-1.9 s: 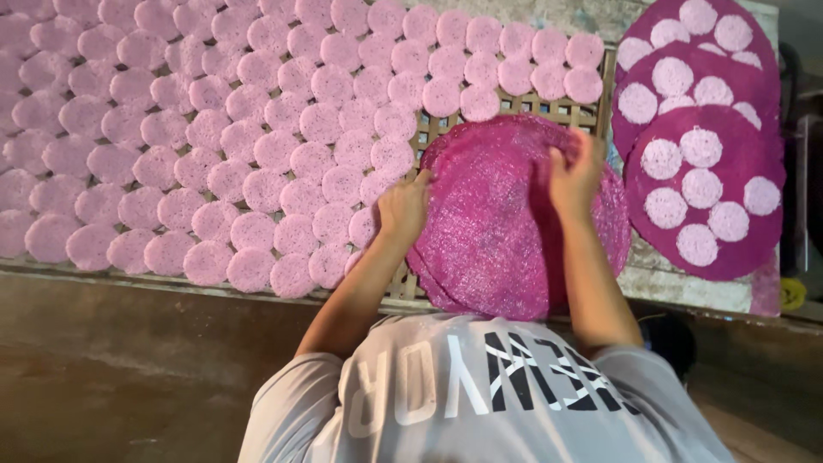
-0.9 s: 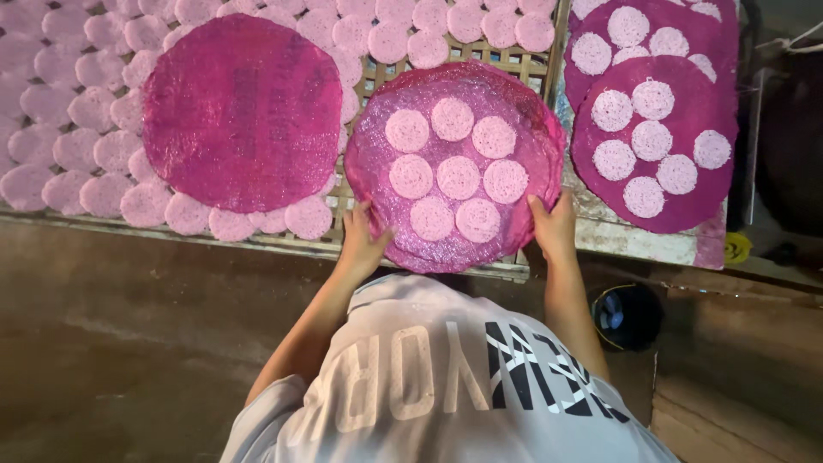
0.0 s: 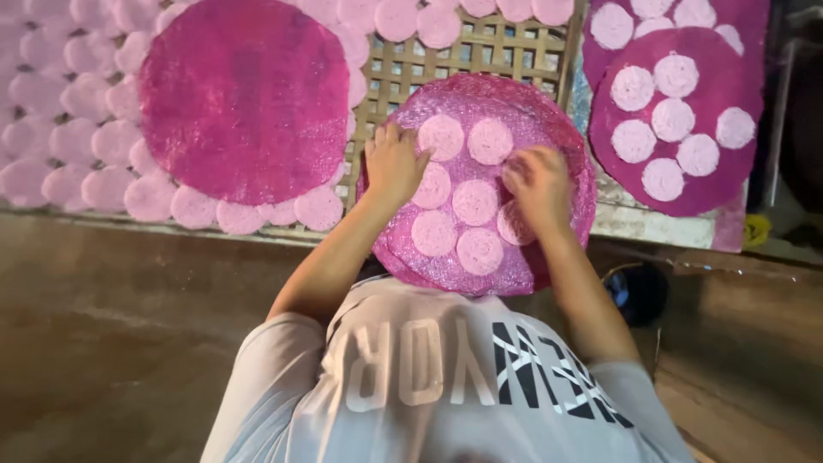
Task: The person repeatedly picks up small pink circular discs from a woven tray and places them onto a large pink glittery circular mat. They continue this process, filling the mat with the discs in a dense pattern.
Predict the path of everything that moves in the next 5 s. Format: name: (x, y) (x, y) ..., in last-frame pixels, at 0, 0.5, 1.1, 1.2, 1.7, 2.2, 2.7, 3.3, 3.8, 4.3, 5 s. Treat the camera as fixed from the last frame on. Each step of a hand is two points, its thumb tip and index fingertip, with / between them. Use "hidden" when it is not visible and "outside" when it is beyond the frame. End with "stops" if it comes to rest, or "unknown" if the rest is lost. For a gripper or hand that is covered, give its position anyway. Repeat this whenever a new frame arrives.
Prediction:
small pink disc: (441, 138) (449, 98) (425, 18) (449, 20) (527, 27) (530, 47) stops
small pink disc: (490, 141) (515, 52) (486, 21) (495, 33) stops
small pink disc: (517, 174) (517, 174) (517, 174) (517, 174) (517, 174) (517, 174) (517, 174) (516, 165) (519, 108) (422, 62) (406, 69)
small pink disc: (430, 185) (430, 185) (430, 185) (430, 185) (441, 168) (487, 132) (573, 38) (563, 44) stops
small pink disc: (433, 234) (433, 234) (433, 234) (433, 234) (433, 234) (433, 234) (433, 234) (433, 234) (439, 238) (444, 212) (464, 74)
left hand: (428, 160)/(415, 140) (443, 113)/(441, 106) (429, 54)/(424, 42) (451, 46)/(447, 30) (428, 176)/(435, 150) (492, 141)/(486, 115) (444, 137)/(438, 111) (413, 208)/(410, 177) (440, 241)/(433, 215) (447, 218)/(447, 202) (435, 155)/(428, 132)
right hand: (512, 181)/(523, 161) (530, 46)/(524, 43) (480, 32)/(493, 21) (472, 39)/(468, 41) (527, 43)/(538, 21) (500, 118)/(487, 130) (574, 49)/(583, 27) (508, 168)/(515, 149) (525, 93)/(522, 89) (427, 64)/(432, 42) (471, 77)/(465, 64)

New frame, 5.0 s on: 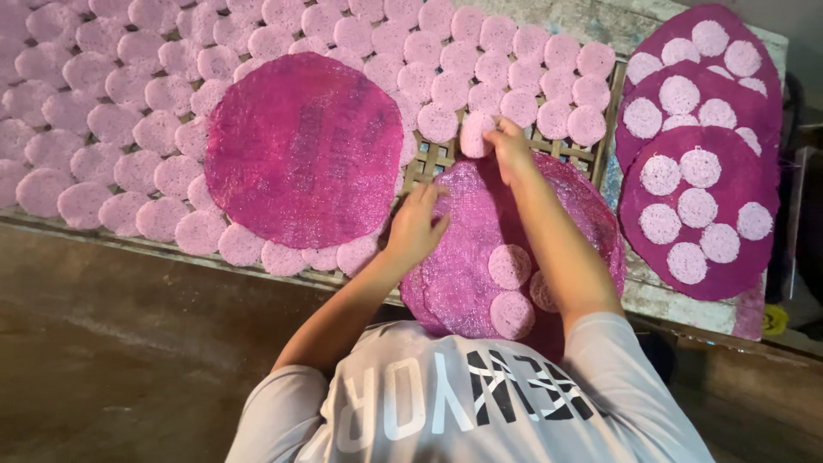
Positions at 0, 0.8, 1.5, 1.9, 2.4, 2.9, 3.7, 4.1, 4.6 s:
round magenta mesh mat: (512, 257) (502, 246) (537, 295) (308, 206) (228, 150) stops
stack of magenta mesh mats: hidden (585, 195) (610, 199) (426, 128) (345, 122) stops
small pink disc: (509, 266) (509, 266) (509, 266) (509, 266) (304, 175) (281, 159) (434, 160) (493, 141) (501, 140)
small pink disc: (545, 291) (545, 291) (545, 291) (545, 291) (335, 207) (479, 144) (461, 131) stops
small pink disc: (477, 134) (426, 125) stops
small pink disc: (512, 314) (512, 314) (512, 314) (512, 314) (512, 314) (512, 314) (512, 314) (231, 206) (427, 177)
left hand: (449, 215)/(443, 193) (420, 284)/(398, 251) (459, 279)/(455, 259) (248, 187)/(235, 157) (291, 182)/(272, 155) (277, 156)/(278, 140) (356, 184)/(356, 155) (228, 202)/(217, 187) (424, 213)/(426, 186)
right hand: (481, 132)/(476, 119) (580, 227)/(602, 215) (596, 271)/(600, 251) (416, 196)/(428, 172) (332, 234)/(326, 222) (486, 139)/(488, 131) (435, 163)/(433, 153) (496, 148)/(509, 134) (458, 178)/(440, 167)

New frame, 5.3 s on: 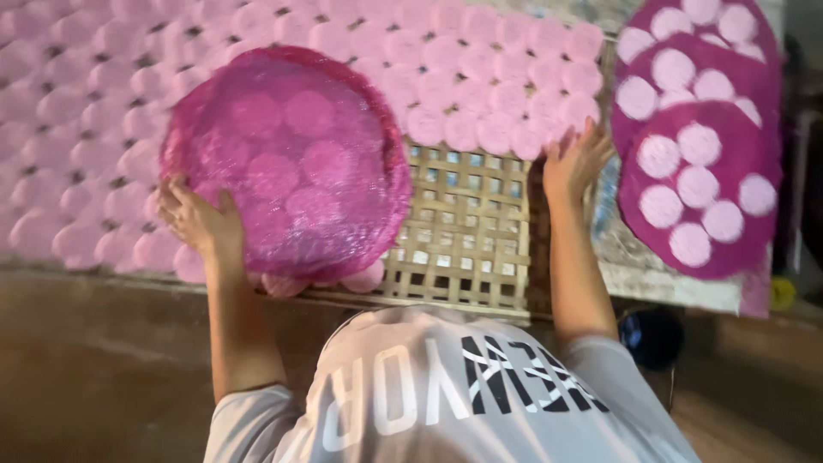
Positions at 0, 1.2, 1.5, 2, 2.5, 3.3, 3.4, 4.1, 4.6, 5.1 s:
round magenta mesh mat: (285, 165) (12, 172) stops
stack of magenta mesh mats: (379, 135) (379, 135) (307, 155) (265, 124) (176, 168) stops
small pink disc: hidden (372, 128) (486, 163) (524, 210) (418, 158) (388, 156) stops
small pink disc: hidden (211, 91) (211, 91) (211, 91) (213, 73) (309, 116) (364, 162) (384, 189) (391, 184) (391, 184)
small pink disc: hidden (291, 196) (291, 196) (291, 196) (291, 196) (291, 196) (291, 196) (277, 164) (382, 228) (383, 215)
small pink disc: hidden (239, 212) (239, 212) (239, 212) (239, 212) (239, 212) (239, 212) (240, 199) (241, 193) (333, 223)
left hand: (228, 188)/(189, 179) (221, 98)/(211, 73) (284, 79)/(257, 47) (215, 63)/(200, 36) (296, 114)/(285, 83) (334, 121)/(332, 108) (359, 158)/(356, 138) (293, 172)/(290, 161) (246, 190)/(226, 163) (323, 247)/(323, 224)
right hand: (550, 145)/(578, 123) (406, 131)/(408, 128) (523, 174)/(518, 158) (555, 227)/(552, 211) (434, 161)/(446, 146) (411, 149)/(399, 146) (413, 156)/(401, 153) (405, 187)/(409, 172) (398, 224)/(398, 214) (388, 223)/(377, 220)

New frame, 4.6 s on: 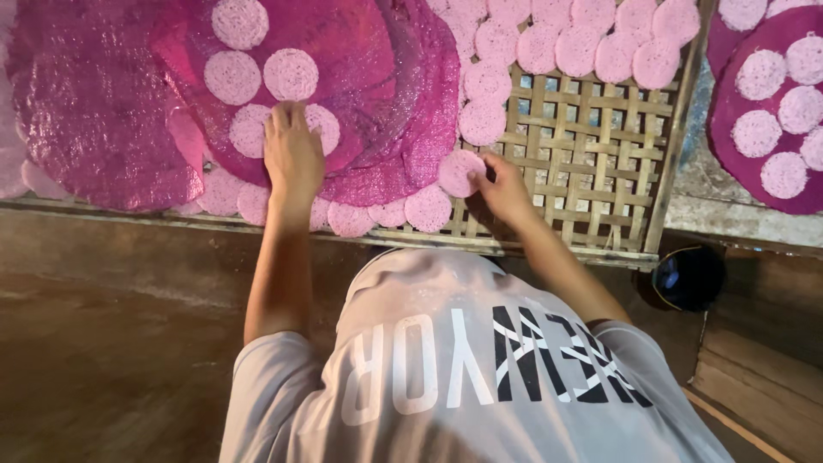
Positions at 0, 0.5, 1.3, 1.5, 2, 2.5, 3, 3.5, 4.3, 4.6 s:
small pink disc: (240, 21) (240, 21) (240, 21) (240, 21) (240, 21) (261, 23) (449, 63) (514, 137) (532, 139) (532, 139)
small pink disc: (233, 76) (233, 76) (233, 76) (233, 76) (233, 76) (233, 76) (233, 76) (250, 81) (508, 182) (504, 174)
small pink disc: (291, 75) (291, 75) (291, 75) (289, 74) (452, 135) (530, 98) (538, 97) stops
small pink disc: (462, 172) (469, 156) (464, 164) (465, 166) (469, 170) stops
small pink disc: (318, 130) (416, 165) (458, 221) stops
left hand: (318, 128)/(298, 97) (407, 190)/(406, 166) (284, 81)/(259, 63) (278, 83)/(256, 72) (421, 142)/(423, 123) (258, 38)/(224, 26) (419, 98)/(418, 79) (249, 91)/(215, 67) (494, 174)/(495, 152) (489, 173)/(489, 154)
right hand: (473, 169)/(473, 158) (476, 165)/(460, 163) (476, 169)/(486, 159) (476, 168)/(491, 161) (486, 141)/(469, 137) (534, 101)/(542, 85) (502, 103)/(481, 101) (519, 143)/(524, 127) (514, 178)/(512, 157) (508, 174)/(517, 156)

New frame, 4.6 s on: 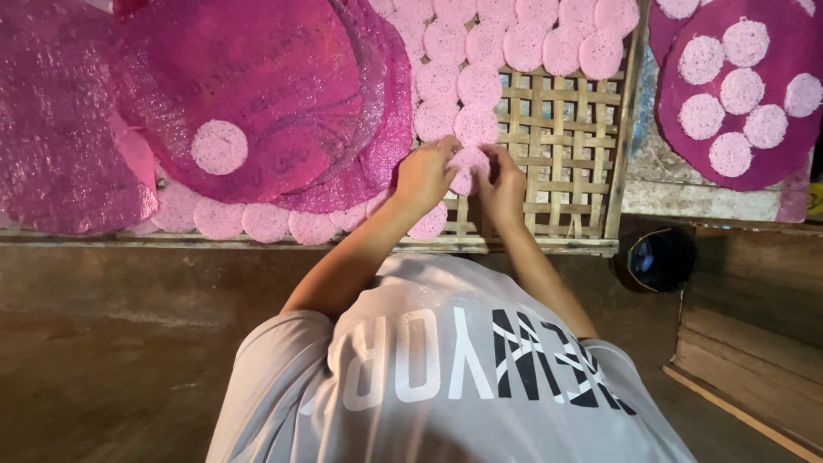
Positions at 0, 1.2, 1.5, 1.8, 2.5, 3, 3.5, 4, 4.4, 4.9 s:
round magenta mesh mat: (64, 122) (64, 122) (64, 122) (64, 122) (97, 118) (304, 78) (339, 118) (335, 149) stops
stack of magenta mesh mats: (251, 84) (251, 84) (251, 84) (251, 84) (321, 108) (394, 138) (217, 119) stops
small pink disc: (468, 170) (492, 178) (492, 178) (492, 178) hidden hidden hidden hidden hidden hidden
small pink disc: (219, 147) (443, 221) (494, 251) (511, 245) hidden hidden hidden hidden hidden hidden
left hand: (455, 170)/(454, 152) (437, 244)/(433, 213) (437, 232)/(436, 208) (441, 238)/(436, 217) (197, 192)/(164, 167) (377, 143)/(378, 117) (394, 177)/(381, 135) outside outside outside
right hand: (475, 171)/(482, 152) (464, 193)/(453, 180) (493, 233)/(491, 213) (491, 220)/(493, 198) (423, 105)/(460, 74) (458, 122)/(465, 101) (471, 97)/(491, 80) (58, 174)/(41, 157) outside outside

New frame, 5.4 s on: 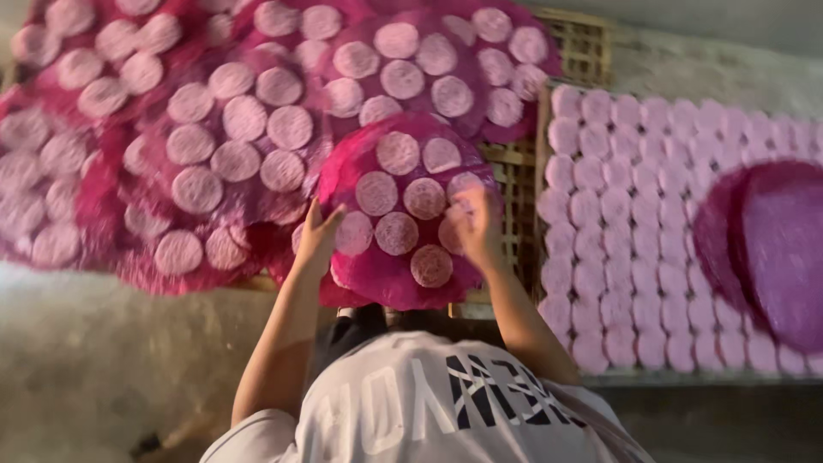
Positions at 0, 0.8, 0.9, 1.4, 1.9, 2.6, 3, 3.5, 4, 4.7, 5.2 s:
round magenta mesh mat: (401, 212) (450, 232) (463, 241) (646, 322) outside outside stops
small pink disc: hidden hidden hidden hidden (704, 193) (704, 193) (704, 193) (755, 217) outside outside outside
small pink disc: (424, 198) (424, 198) (424, 198) (424, 198) (424, 198) (424, 198) (424, 198) (424, 198) outside outside outside
left hand: (332, 199)/(321, 194) (375, 185)/(375, 177) (391, 175)/(389, 168) (573, 210)/(565, 198) (815, 215)/(814, 195) outside outside outside outside outside outside
right hand: (448, 217)/(454, 206) (511, 222)/(522, 213) (522, 231)/(531, 220) (689, 304)/(690, 295) outside outside outside outside outside outside outside

